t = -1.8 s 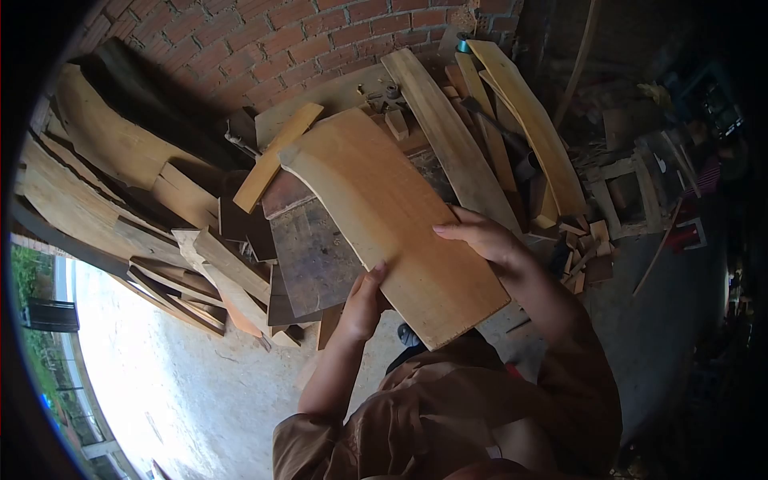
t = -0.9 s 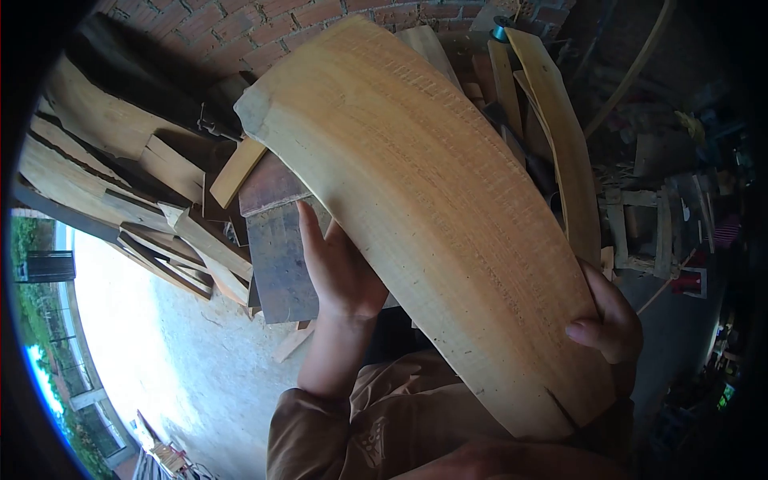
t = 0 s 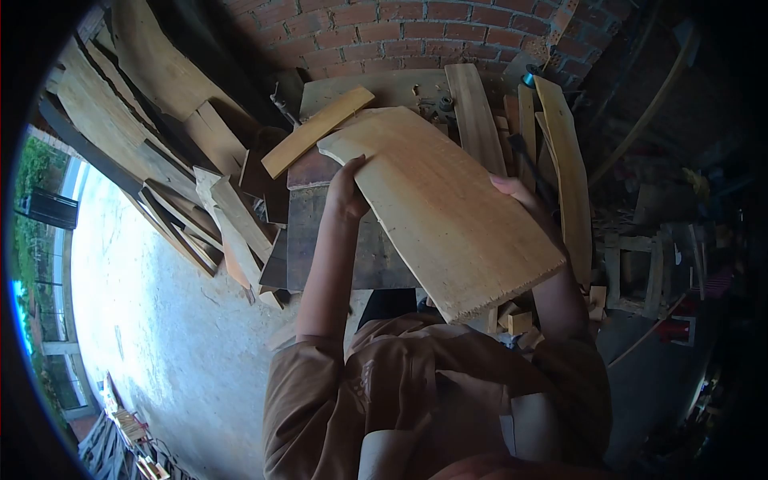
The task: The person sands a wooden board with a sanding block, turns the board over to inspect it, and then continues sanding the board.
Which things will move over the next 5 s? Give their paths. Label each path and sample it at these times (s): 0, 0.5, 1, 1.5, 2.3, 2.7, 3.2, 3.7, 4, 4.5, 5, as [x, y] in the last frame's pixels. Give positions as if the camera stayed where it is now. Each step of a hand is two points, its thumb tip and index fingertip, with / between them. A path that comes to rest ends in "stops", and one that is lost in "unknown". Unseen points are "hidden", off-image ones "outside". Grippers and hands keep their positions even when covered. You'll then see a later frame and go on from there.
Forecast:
wide live-edge wooden board: [430, 198] [419, 181] [417, 182] [413, 193] [414, 213] [430, 221] [434, 210] [441, 219] [442, 198] [452, 173] [454, 164]
left hand: [362, 157]/[379, 156] [345, 150]/[365, 150] [341, 149]/[364, 150] unknown
right hand: [490, 186]/[461, 184] [476, 158]/[441, 159] [474, 163]/[439, 159] [473, 158]/[441, 156] [480, 208]/[455, 203] [496, 260]/[482, 257] [471, 274]/[448, 282] [453, 277]/[432, 273] [461, 260]/[440, 266] [474, 237]/[435, 231] [472, 203]/[450, 223]

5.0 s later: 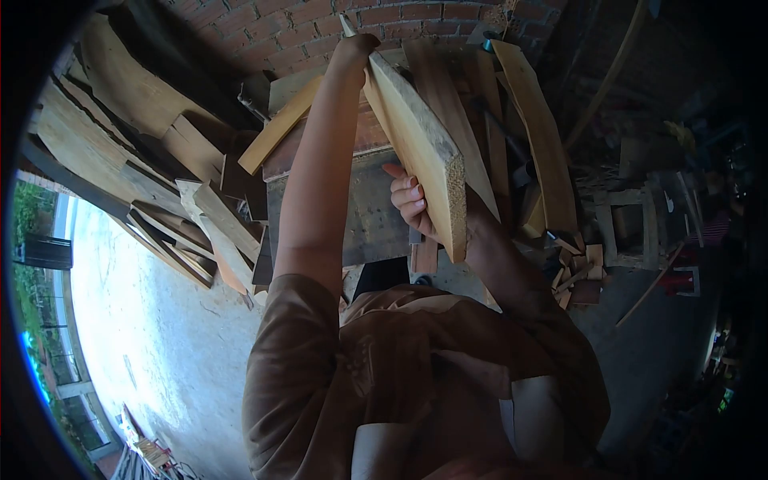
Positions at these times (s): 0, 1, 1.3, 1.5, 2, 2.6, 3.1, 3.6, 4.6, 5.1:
wide live-edge wooden board: [404, 118] [397, 111] [401, 110] [402, 117] [430, 131] [379, 195] [356, 197] [350, 200] stops
wooden sanding block with gray sandpaper: [422, 242] [422, 242] [422, 242] [422, 242] [422, 242] [422, 242] [422, 242] [422, 242] [425, 230] [419, 224]
left hand: [375, 35]/[375, 41] [356, 62]/[381, 75] [359, 61]/[382, 75] [358, 98]/[387, 98] [365, 109]/[382, 114] [332, 155]/[328, 175] [308, 191]/[328, 193] [336, 231]/[342, 239] [335, 232]/[329, 246] [382, 275]/[371, 277]
right hand: [421, 144]/[398, 163] [410, 145]/[373, 148] [419, 142]/[380, 145] [427, 150]/[385, 154] [535, 124]/[476, 122] [424, 222]/[414, 222] [393, 240]/[391, 242] [381, 257]/[388, 261] [422, 230]/[445, 203] [404, 229]/[426, 195]

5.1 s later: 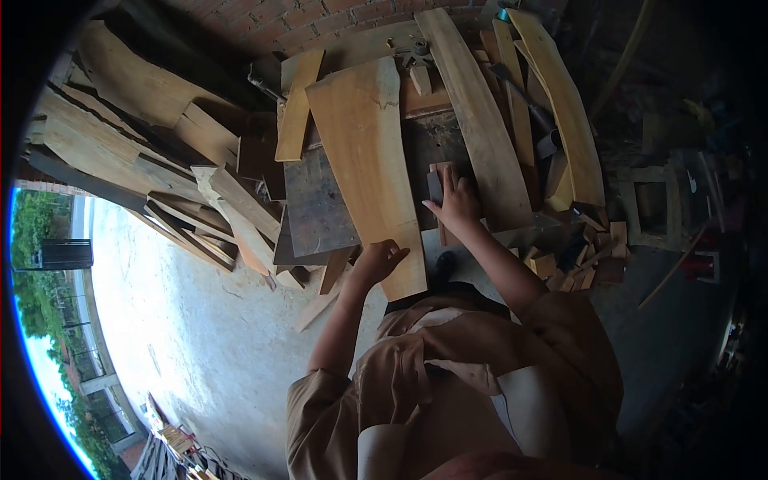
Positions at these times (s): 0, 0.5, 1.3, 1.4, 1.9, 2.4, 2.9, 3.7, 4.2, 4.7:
wooden sanding block with gray sandpaper: [443, 194] [376, 273] [332, 142] [330, 96] [339, 56] [325, 165] [315, 43] [306, 161] [295, 66] [324, 246]
left hand: [405, 249]/[395, 252] [437, 304]/[394, 254] [423, 212]/[374, 182] [417, 176]/[369, 149] [406, 108]/[359, 90] [426, 247]/[373, 221] [371, 86]/[333, 77] [414, 239]/[363, 214] [370, 115]/[325, 102] [420, 294]/[372, 272]
right hand: [427, 201]/[449, 166] [410, 236]/[428, 195] [377, 175]/[379, 142] [373, 142]/[377, 111] [366, 86]/[368, 59] [367, 202]/[369, 170] [331, 66]/[337, 48] [359, 195]/[358, 164] [326, 90]/[332, 69] [372, 259]/[369, 226]

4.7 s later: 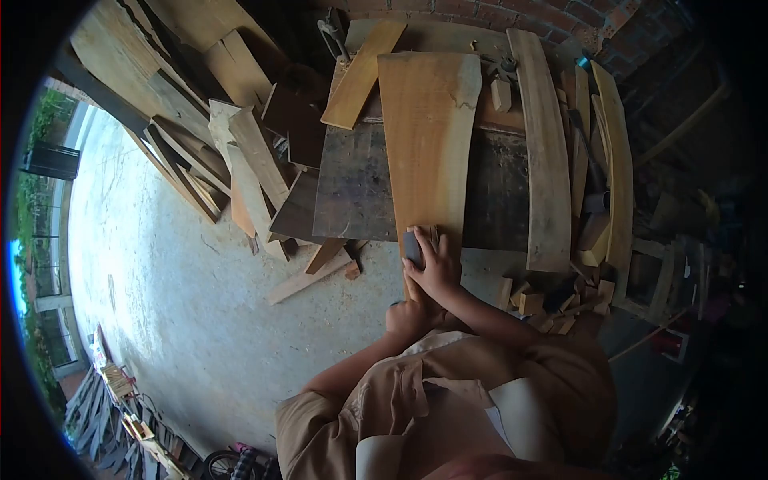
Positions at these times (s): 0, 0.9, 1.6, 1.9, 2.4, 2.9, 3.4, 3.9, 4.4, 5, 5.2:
wooden sanding block with gray sandpaper: [418, 253] [394, 108] [418, 157] [421, 38] [430, 248] [437, 72] [448, 114] [447, 231] [449, 35] [466, 220] [469, 176]
left hand: [445, 312]/[401, 276] [432, 160]/[379, 124] [444, 225]/[401, 179] [440, 86]/[407, 50] [448, 310]/[408, 269] [455, 125]/[421, 83] [469, 176]/[429, 128] [473, 289]/[432, 254] [474, 72]/[435, 41] [481, 286]/[440, 235] [485, 243]/[446, 192]
right hand: [408, 263]/[418, 228] [385, 113]/[394, 85] [408, 164]/[419, 132] [412, 41]/[424, 23] [419, 253]/[434, 218] [428, 77]/[441, 54] [437, 120]/[450, 93] [441, 238]/[456, 203] [439, 39]/[450, 24] [452, 224]/[475, 193] [456, 183]/[474, 154]

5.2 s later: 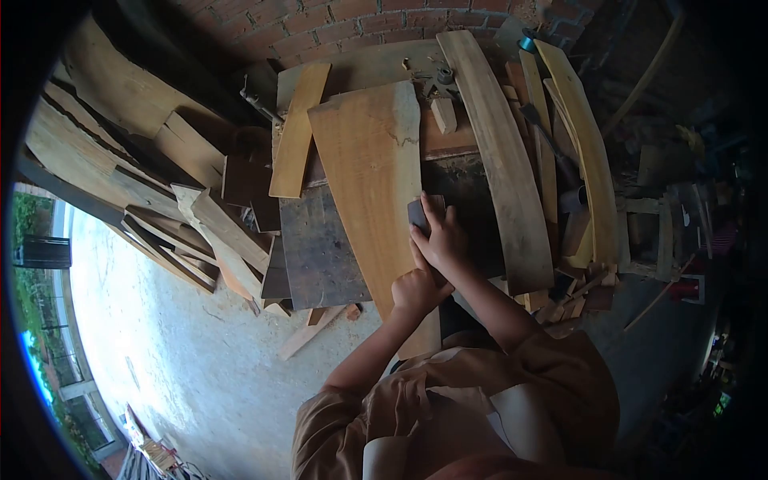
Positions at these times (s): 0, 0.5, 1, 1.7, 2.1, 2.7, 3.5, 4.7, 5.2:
wooden sanding block with gray sandpaper: [425, 221] [397, 71] [410, 300] [364, 68] [383, 227] [369, 169] [391, 294] [388, 298] [318, 152]
left hand: [457, 284]/[406, 242] [428, 117]/[382, 84] [450, 349]/[394, 322] [400, 99]/[353, 81] [432, 278]/[372, 253] [416, 225]/[355, 192] [433, 341]/[375, 317] [439, 344]/[375, 323] [369, 194]/[307, 178]
right hand: [413, 231]/[425, 196] [388, 78]/[398, 58] [400, 311]/[405, 279] [356, 74]/[362, 55] [374, 239]/[378, 201] [361, 179]/[367, 148] [384, 305]/[386, 275] [383, 309]/[399, 267] [313, 163]/[332, 122]

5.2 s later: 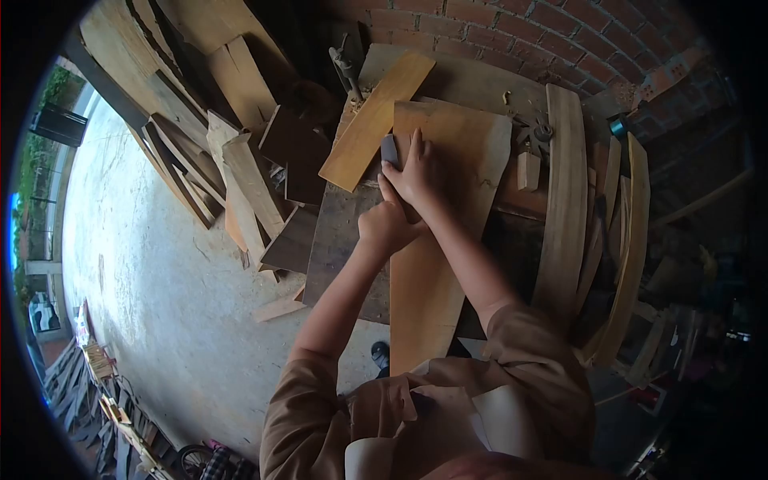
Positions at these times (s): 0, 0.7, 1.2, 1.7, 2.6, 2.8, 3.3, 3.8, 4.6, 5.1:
wooden sanding block with gray sandpaper: [397, 157] [408, 341] [423, 221] [435, 169] [453, 153] [457, 91] [440, 326] [477, 139] [447, 324] [498, 99]
left hand: [434, 227]/[373, 178] [431, 391]/[384, 355] [457, 290]/[400, 240] [469, 243]/[412, 189] [481, 225]/[431, 168] [493, 148]/[441, 106] [453, 382]/[414, 338] [496, 208]/[455, 150] [452, 386]/[421, 333] [514, 157]/[477, 105]
right hand: [386, 165]/[422, 130] [396, 350]/[432, 320] [410, 226]/[448, 190] [424, 174]/[464, 146] [441, 161]/[476, 133] [447, 96]/[478, 76] [428, 336]/[473, 308] [465, 134]/[500, 117] [434, 331]/[481, 307] [486, 100]/[520, 90]

